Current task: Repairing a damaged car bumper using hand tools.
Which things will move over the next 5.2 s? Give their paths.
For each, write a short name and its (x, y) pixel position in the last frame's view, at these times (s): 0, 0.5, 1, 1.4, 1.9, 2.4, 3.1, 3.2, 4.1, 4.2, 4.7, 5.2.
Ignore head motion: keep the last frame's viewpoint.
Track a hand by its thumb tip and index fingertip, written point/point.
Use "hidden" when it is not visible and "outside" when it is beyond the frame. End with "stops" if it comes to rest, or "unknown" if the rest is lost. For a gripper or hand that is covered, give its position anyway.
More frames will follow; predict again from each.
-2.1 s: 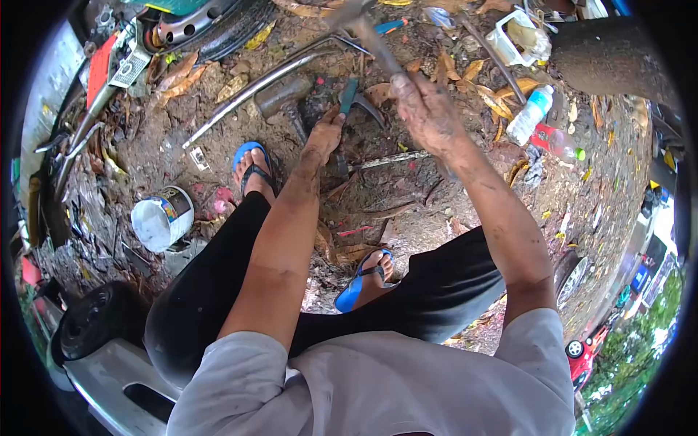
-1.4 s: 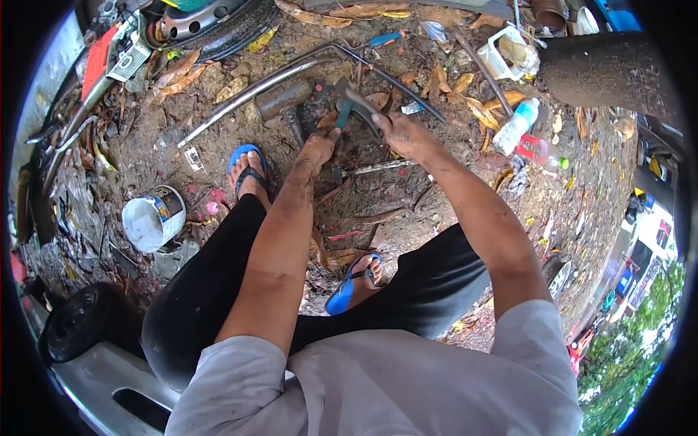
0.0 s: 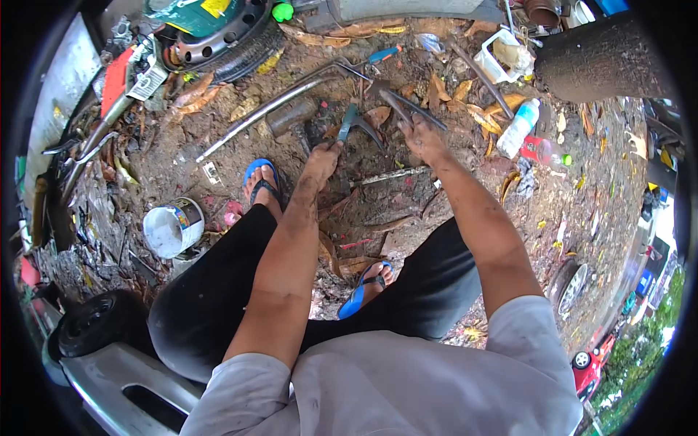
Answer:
flat green metal bar: (346, 124) (328, 110) (346, 103) (340, 121) (223, 130) (157, 103) hidden hidden hidden hidden hidden hidden
left hand: (339, 144)/(337, 149) (320, 167)/(296, 147) (346, 296)/(348, 258) (313, 247)/(302, 221) (259, 404)/(245, 375) (278, 432)/(271, 411) outside outside outside outside outside (245, 427)/(261, 405)
right hand: (399, 121)/(408, 112) (322, 107)/(315, 109) (341, 96)/(336, 94) (331, 109)/(323, 110) (212, 136)/(227, 134) (140, 133)/(165, 93) unknown

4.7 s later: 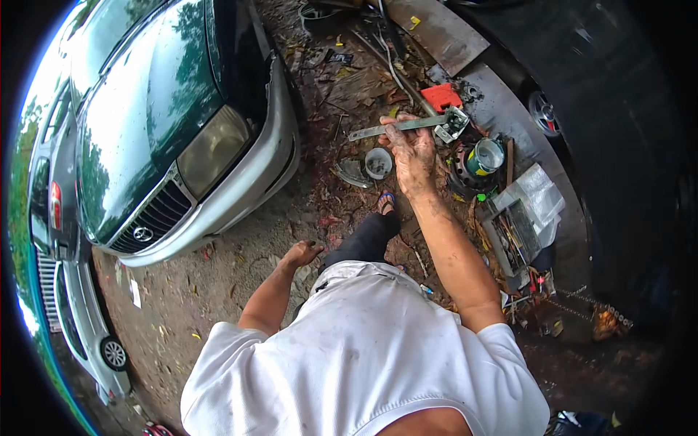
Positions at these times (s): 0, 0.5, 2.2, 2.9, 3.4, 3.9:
flat green metal bar: (397, 128) (396, 135) (361, 145) (361, 145) (361, 145) hidden
silver car bumper: (262, 169) (262, 169) (262, 169) (262, 169) (262, 169) (286, 136)
left hand: (321, 247)/(311, 244) (337, 231)/(331, 234) (393, 237)/(383, 249) (350, 123)/(342, 136) (279, 99)/(271, 104) (285, 94)/(282, 98)
right hand: (390, 127)/(396, 117) (392, 125)/(396, 123) (443, 182)/(446, 186) (407, 86)/(407, 90) (286, 76)/(277, 77) (272, 92)/(259, 96)

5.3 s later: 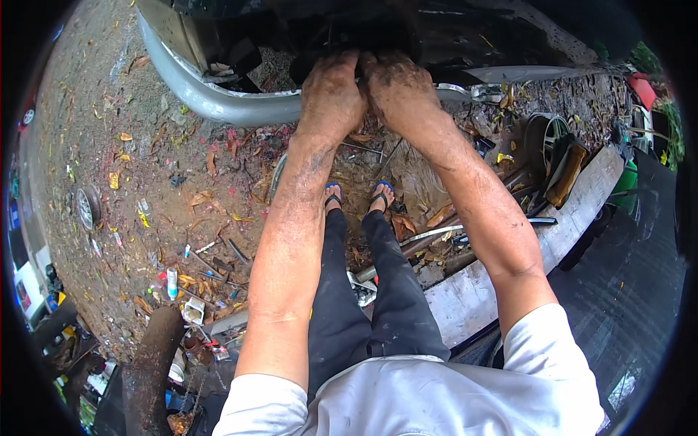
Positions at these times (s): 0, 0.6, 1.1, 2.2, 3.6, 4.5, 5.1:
silver car bumper: (273, 108) (273, 108) (273, 110) (277, 113) (331, 101) (334, 95) (331, 96)
left hand: (364, 78)/(356, 49) (365, 87)/(346, 63) (360, 102)/(345, 94) (355, 108)/(345, 100) (450, 312)/(443, 294) (451, 96)/(435, 85) (444, 93)/(428, 85)
right hand: (375, 82)/(370, 57) (382, 93)/(377, 63) (395, 115)/(383, 68) (386, 157)/(384, 129) (498, 266)/(497, 263) (466, 95)/(454, 88) (459, 59)/(435, 43)

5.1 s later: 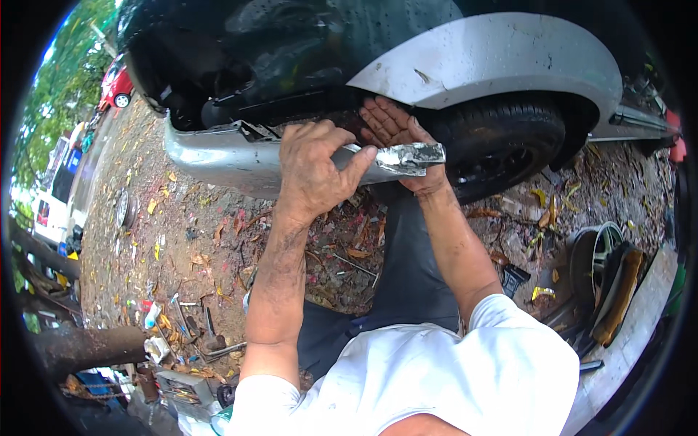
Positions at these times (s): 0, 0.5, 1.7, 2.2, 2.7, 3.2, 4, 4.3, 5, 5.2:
silver car bumper: (262, 163) (268, 164) (289, 162) (289, 162) (289, 162) (289, 162) (288, 162) stops
left hand: (370, 152)/(348, 142) (374, 156)/(351, 145) (285, 96)/(255, 84) (286, 107)/(245, 105) (282, 108)/(248, 96) (210, 93)/(212, 89) (236, 114)/(224, 96) (249, 74)/(256, 51) (261, 85)/(262, 52) (267, 85)/(276, 48)
right hand: (413, 114)/(380, 99) (347, 92)/(335, 70) (337, 89)/(341, 79) (327, 107)/(335, 112) (345, 101)/(349, 93) (415, 109)/(389, 94) (429, 168)/(405, 147) (425, 160)/(404, 140) (429, 149)/(408, 130) (430, 147)/(408, 128)

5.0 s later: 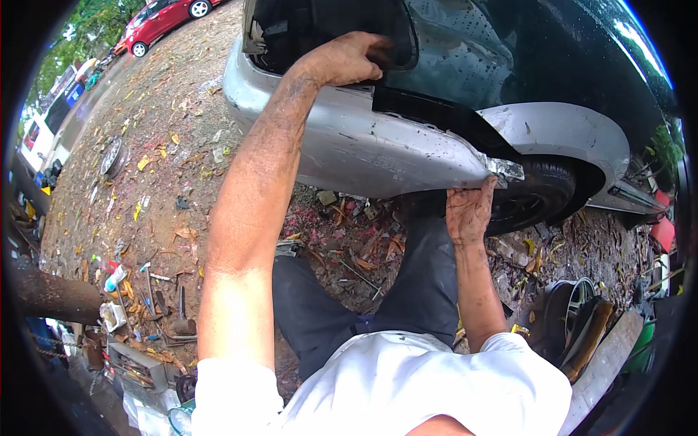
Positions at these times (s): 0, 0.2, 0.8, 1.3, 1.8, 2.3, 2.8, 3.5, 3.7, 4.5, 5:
silver car bumper: (360, 150) (362, 150) (362, 148) (363, 154) (366, 151) (358, 152) (371, 152) (368, 159) (346, 143) (343, 143) (340, 142)
left hand: (378, 72)/(383, 45) (384, 75)/(398, 48) (381, 84)/(401, 51) (362, 56)/(364, 36) (359, 64)/(362, 70) (334, 52)/(339, 51) (423, 125)/(411, 103) (447, 185)/(431, 150) (454, 183)/(437, 148) (462, 182)/(441, 143) (466, 185)/(443, 147)
right hand: (494, 180)/(476, 160) (496, 178)/(477, 159) (495, 179)/(477, 160) (486, 188)/(473, 169) (475, 190)/(467, 173) (468, 196)/(460, 177) (475, 178)/(465, 160) (454, 139)/(451, 116) (445, 138)/(441, 121) (431, 120)/(426, 119) (453, 132)/(435, 125)

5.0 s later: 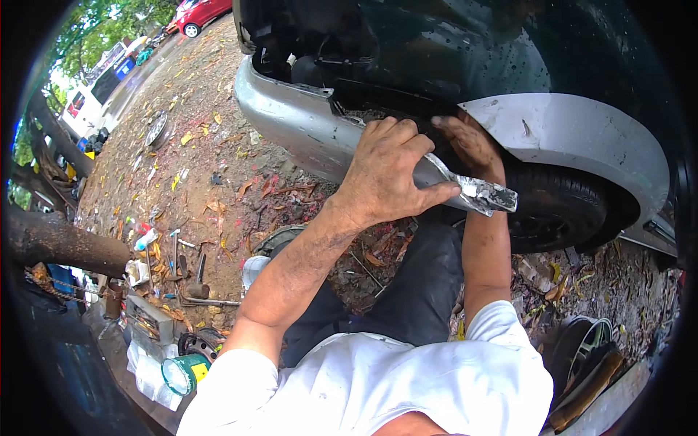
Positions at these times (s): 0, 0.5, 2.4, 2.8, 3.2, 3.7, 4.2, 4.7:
silver car bumper: (327, 136) (332, 136) (367, 141) (367, 141) (367, 141) (367, 141) (363, 138) (352, 146)
left hand: (453, 194)/(430, 147) (452, 197)/(430, 149) (364, 55)/(353, 47) (336, 57)/(334, 51) (334, 54)/(333, 54) (330, 52)/(335, 51) (271, 200)/(266, 190) (312, 291)/(292, 272)
right hand: (462, 132)/(440, 123) (451, 119)/(429, 120) (428, 116)/(429, 125) (425, 124)/(421, 130) (428, 122)/(424, 124) (436, 128)/(431, 111) (528, 206)/(506, 166) (501, 218)/(493, 203)

